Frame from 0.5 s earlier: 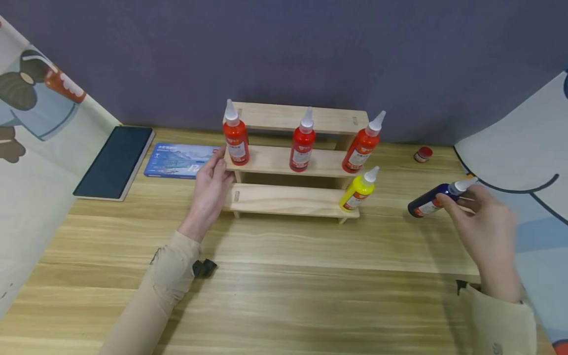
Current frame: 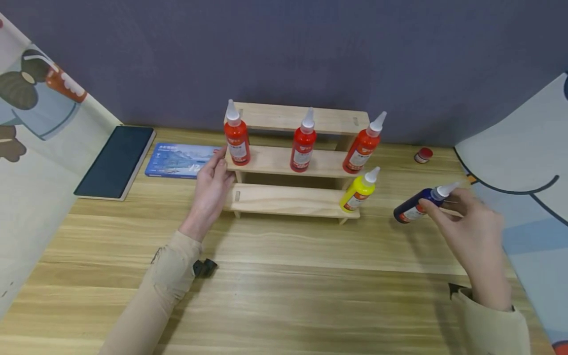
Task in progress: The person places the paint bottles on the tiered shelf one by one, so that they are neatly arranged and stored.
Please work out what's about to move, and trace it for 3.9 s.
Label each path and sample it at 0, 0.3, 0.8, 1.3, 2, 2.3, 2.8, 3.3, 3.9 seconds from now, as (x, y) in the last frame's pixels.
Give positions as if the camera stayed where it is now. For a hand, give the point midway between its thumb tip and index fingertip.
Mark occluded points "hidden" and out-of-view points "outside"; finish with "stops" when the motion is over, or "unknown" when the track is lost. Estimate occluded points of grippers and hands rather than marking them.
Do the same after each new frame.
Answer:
dark blue paint bottle: (419, 205) (412, 208) (397, 214) (383, 219) (358, 219) (351, 217) (335, 211) (321, 202) (304, 193)
right hand: (435, 200) (426, 203) (410, 209) (395, 216) (369, 215) (360, 211) (341, 204) (326, 194) (307, 184)

